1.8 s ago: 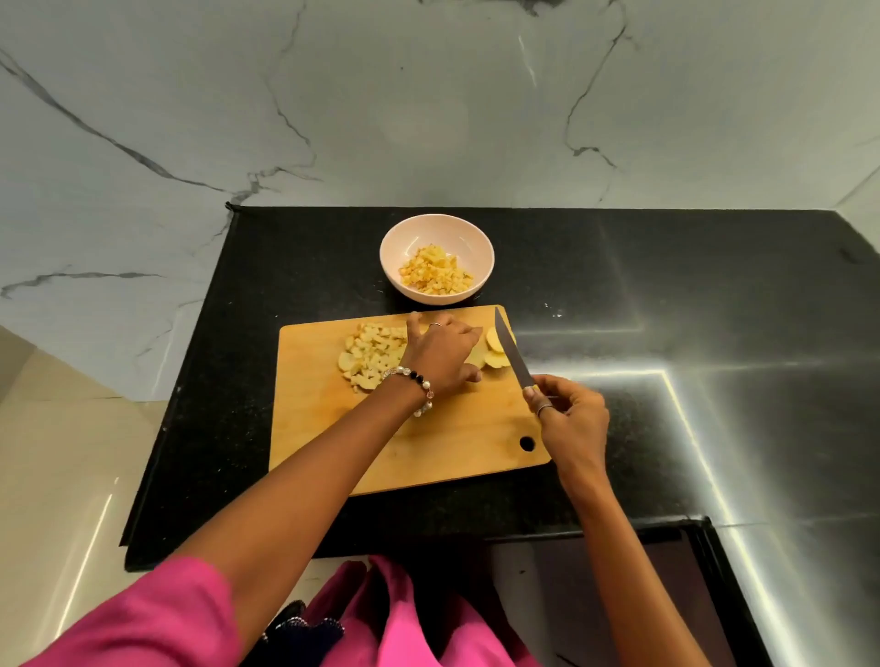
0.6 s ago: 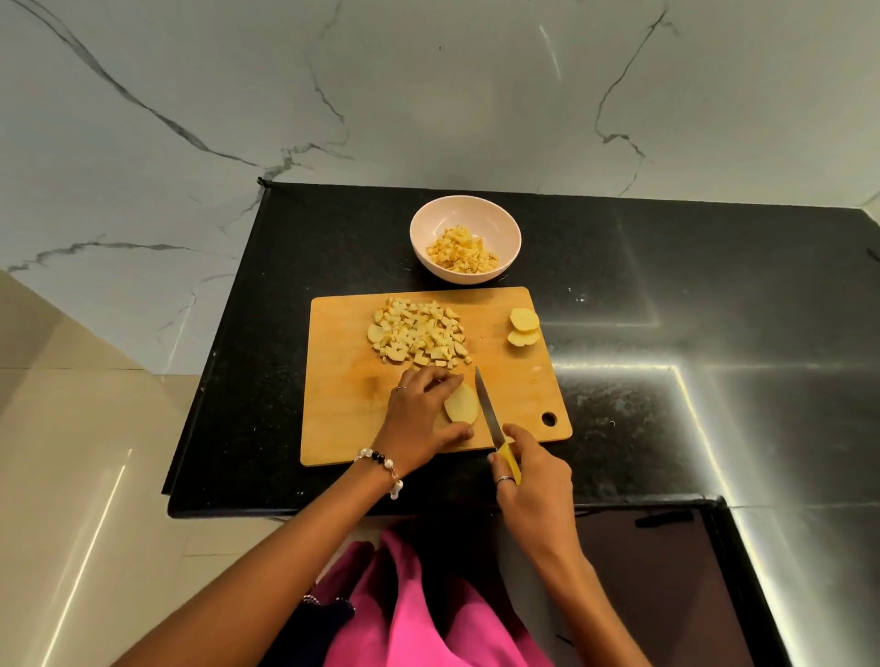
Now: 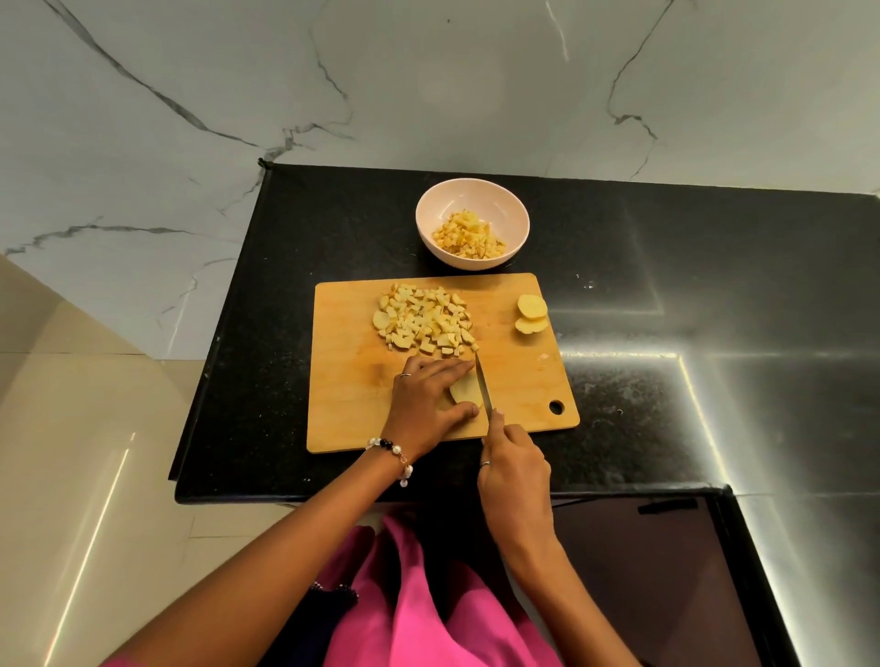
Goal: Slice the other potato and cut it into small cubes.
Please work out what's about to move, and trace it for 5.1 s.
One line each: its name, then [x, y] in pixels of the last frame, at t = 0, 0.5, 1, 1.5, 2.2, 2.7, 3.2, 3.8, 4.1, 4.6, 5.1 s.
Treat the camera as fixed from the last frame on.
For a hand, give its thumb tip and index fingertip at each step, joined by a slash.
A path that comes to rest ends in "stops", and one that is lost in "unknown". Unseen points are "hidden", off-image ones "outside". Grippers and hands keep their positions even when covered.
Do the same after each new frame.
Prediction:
yellow-handled knife: [490, 411] [489, 422] [480, 402] [484, 416] [486, 432] [472, 402] [479, 417] [475, 430] [467, 411] [466, 419] [513, 397]
left hand: [482, 405]/[472, 361] [480, 406]/[467, 359] [473, 405]/[461, 361] [474, 406]/[458, 358] [470, 404]/[455, 361] [464, 400]/[451, 363] [462, 400]/[451, 360] [463, 400]/[450, 366] [458, 399]/[445, 367] [460, 393]/[448, 372] [493, 388]/[441, 360]
right hand: [492, 470]/[497, 422] [501, 490]/[500, 445] [488, 440]/[495, 389] [489, 506]/[496, 443] [499, 531]/[501, 465] [483, 435]/[488, 385] [492, 462]/[493, 412] [492, 524]/[491, 460] [484, 442]/[481, 390] [483, 514]/[484, 449] [513, 414]/[517, 385]

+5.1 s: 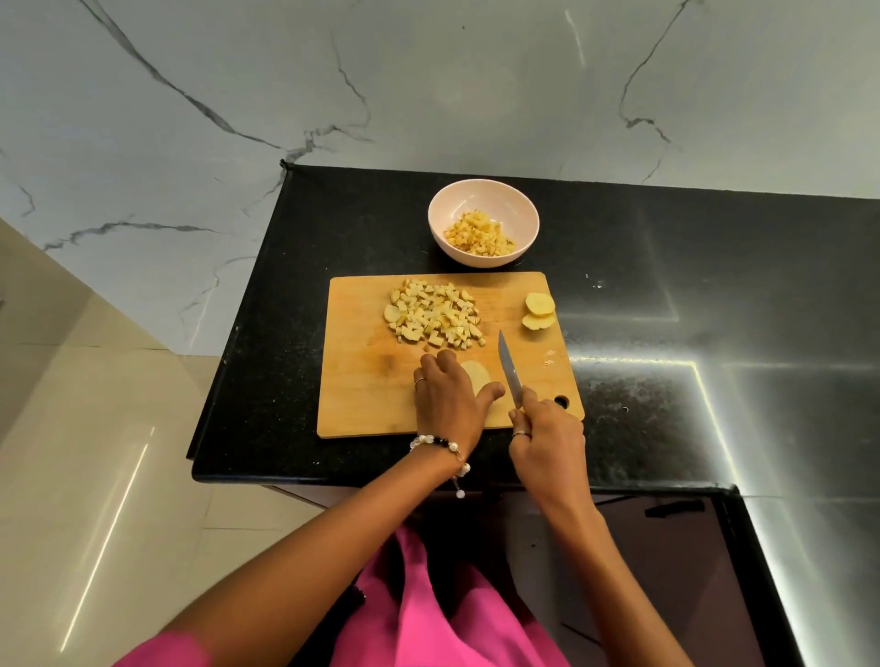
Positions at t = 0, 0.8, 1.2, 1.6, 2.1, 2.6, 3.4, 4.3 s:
yellow-handled knife: [517, 389] [497, 398] [479, 387] [488, 416] [468, 386] [466, 393] [472, 394] [458, 396]
large potato slice: [474, 375] [462, 376] stops
left hand: [498, 381]/[449, 353] [473, 385]/[457, 341] [473, 386]/[459, 348] [474, 387]/[458, 351] [463, 389]/[453, 354] [457, 388]/[445, 352] [454, 390]/[442, 354] [449, 384]/[438, 358]
right hand: [517, 405]/[522, 378] [502, 424]/[505, 384] [489, 423]/[495, 378] [495, 510]/[500, 449] [473, 447]/[483, 399] [479, 424]/[482, 374] [486, 444]/[485, 397] [465, 423]/[471, 389]

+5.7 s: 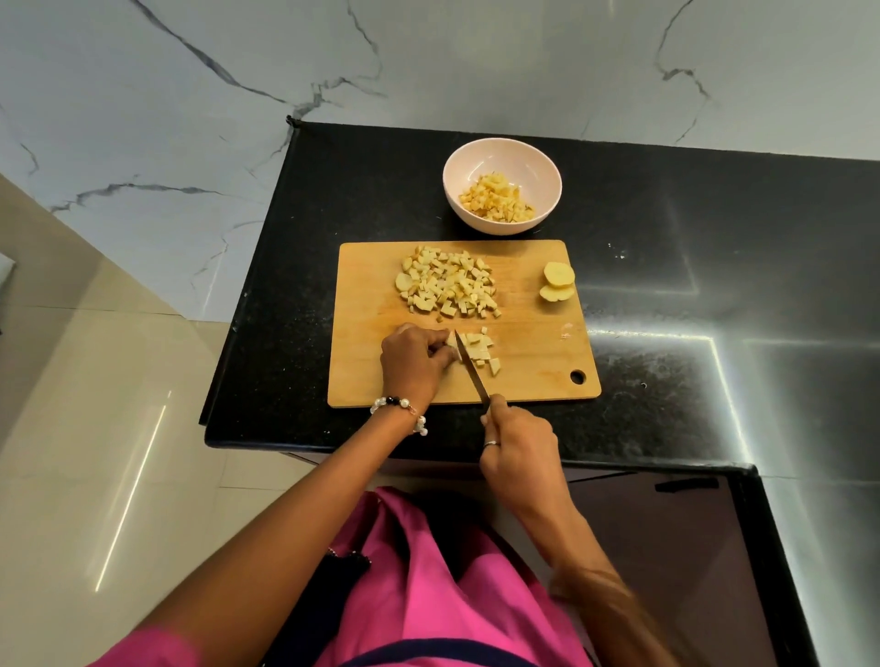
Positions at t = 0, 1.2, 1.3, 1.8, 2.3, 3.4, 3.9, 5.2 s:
yellow-handled knife: [480, 386] [519, 321] [530, 345] [537, 317] [599, 319] [531, 352] [503, 364] [501, 363]
round potato slice: [558, 274] [558, 274] [558, 274] [558, 274] [559, 271] [486, 347] stops
left hand: [456, 346]/[445, 329] [405, 323]/[406, 314] [406, 320]/[406, 314] [411, 316]/[410, 307] [555, 269]/[554, 248] [492, 368]/[487, 314] [493, 362]/[490, 308] [491, 362]/[482, 299]
right hand: [489, 409]/[486, 400] [551, 333]/[534, 322] [566, 354]/[541, 344] [570, 332]/[548, 316] [603, 333]/[590, 335] [530, 366]/[536, 349] [503, 402]/[515, 368] [506, 394]/[516, 351]

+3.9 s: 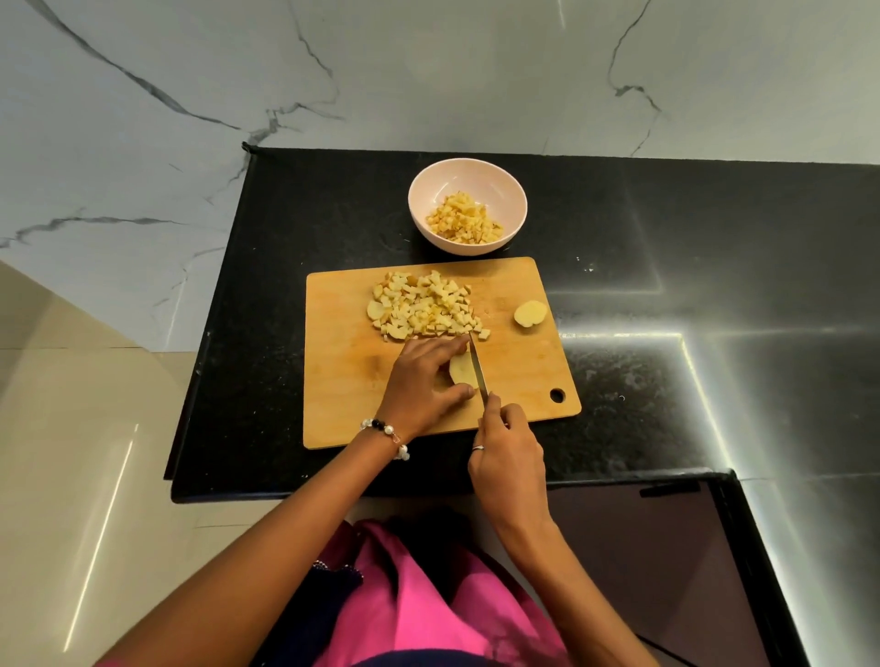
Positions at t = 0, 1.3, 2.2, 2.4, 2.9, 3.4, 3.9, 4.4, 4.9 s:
yellow-handled knife: [483, 389] [481, 389] [476, 390] [472, 385] [480, 402] [470, 391] [472, 407] [464, 391] [472, 408]
left hand: [472, 388]/[465, 333] [470, 388]/[456, 324] [470, 389]/[452, 344] [466, 386]/[453, 347] [467, 387]/[453, 347] [456, 382]/[445, 355] stops
right hand: [485, 430]/[494, 393] [487, 421]/[494, 376] [485, 423]/[488, 375] [479, 446]/[484, 401] [490, 439]/[493, 388] [479, 434]/[484, 386] [484, 450]/[486, 399] [474, 432]/[480, 383] [482, 444]/[484, 398]

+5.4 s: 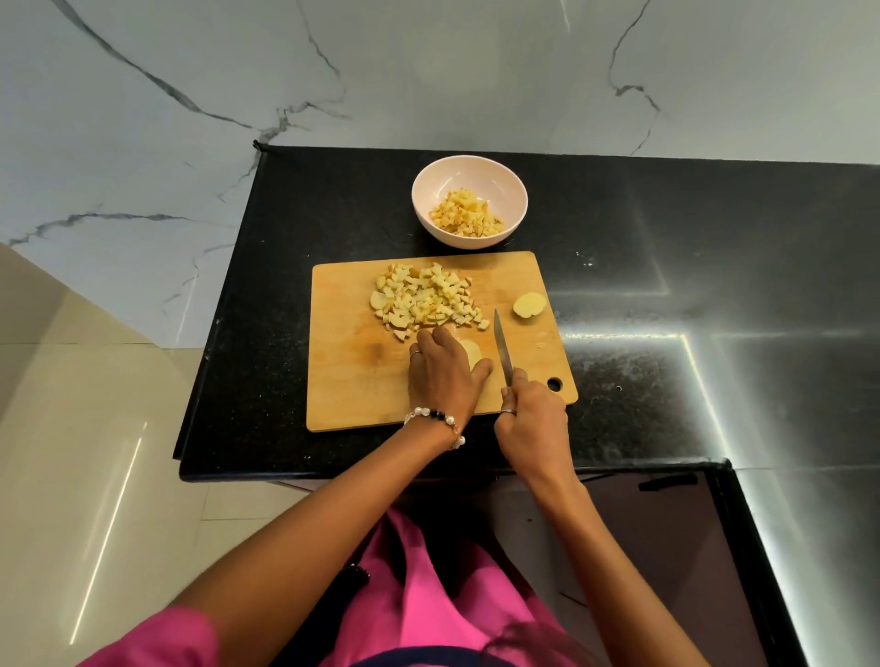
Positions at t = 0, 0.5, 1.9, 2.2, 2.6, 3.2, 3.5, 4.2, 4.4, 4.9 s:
yellow-handled knife: [507, 370] [483, 372] [462, 371] [466, 390] [462, 375] [463, 391] [458, 374] [453, 372] [451, 371] [455, 393]
round potato slice: [467, 353] [451, 356] stops
left hand: [490, 353]/[443, 335] [456, 373]/[452, 330] [457, 370]/[448, 336] [457, 372]/[447, 338] [448, 372]/[437, 334] [448, 369]/[437, 337] stops
right hand: [509, 386]/[508, 375] [486, 395]/[487, 366] [470, 407]/[476, 363] [475, 457]/[480, 410] [472, 408]/[473, 364] [473, 444]/[476, 395] [466, 409]/[471, 363] [461, 408]/[465, 361] [460, 409]/[464, 363] [464, 442]/[468, 396]

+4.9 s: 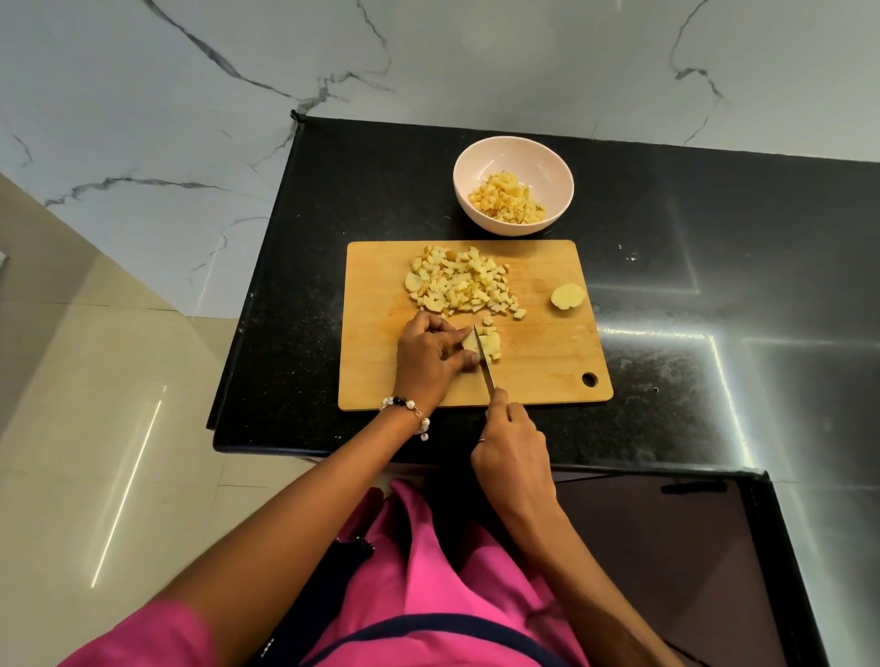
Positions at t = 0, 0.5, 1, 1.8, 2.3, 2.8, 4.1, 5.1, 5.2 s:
yellow-handled knife: [490, 384] [481, 365] [488, 390] [473, 358] [503, 373] [522, 345] [579, 306] [601, 332] [591, 337]
round potato slice: [483, 344] [484, 347] [483, 346] [484, 344] [481, 343] [481, 326] hidden hidden hidden
small potato end slice: [568, 296] [568, 296] [568, 296] [568, 296] [568, 296] [568, 296] [568, 296] [541, 323] [521, 341]
left hand: [481, 355]/[465, 325] [471, 350]/[460, 328] [473, 351]/[461, 327] [465, 351]/[457, 337] [455, 342]/[450, 319] [410, 329]/[427, 312] [485, 288]/[495, 276] [539, 325]/[534, 312] [511, 334]/[517, 326]
right hand: [496, 434]/[502, 387] [492, 402]/[498, 353] [496, 441]/[499, 399] [477, 418]/[489, 374] [522, 398]/[508, 362] [553, 366]/[534, 344] [592, 322]/[586, 304] [604, 337]/[599, 331] [593, 342]/[593, 335]

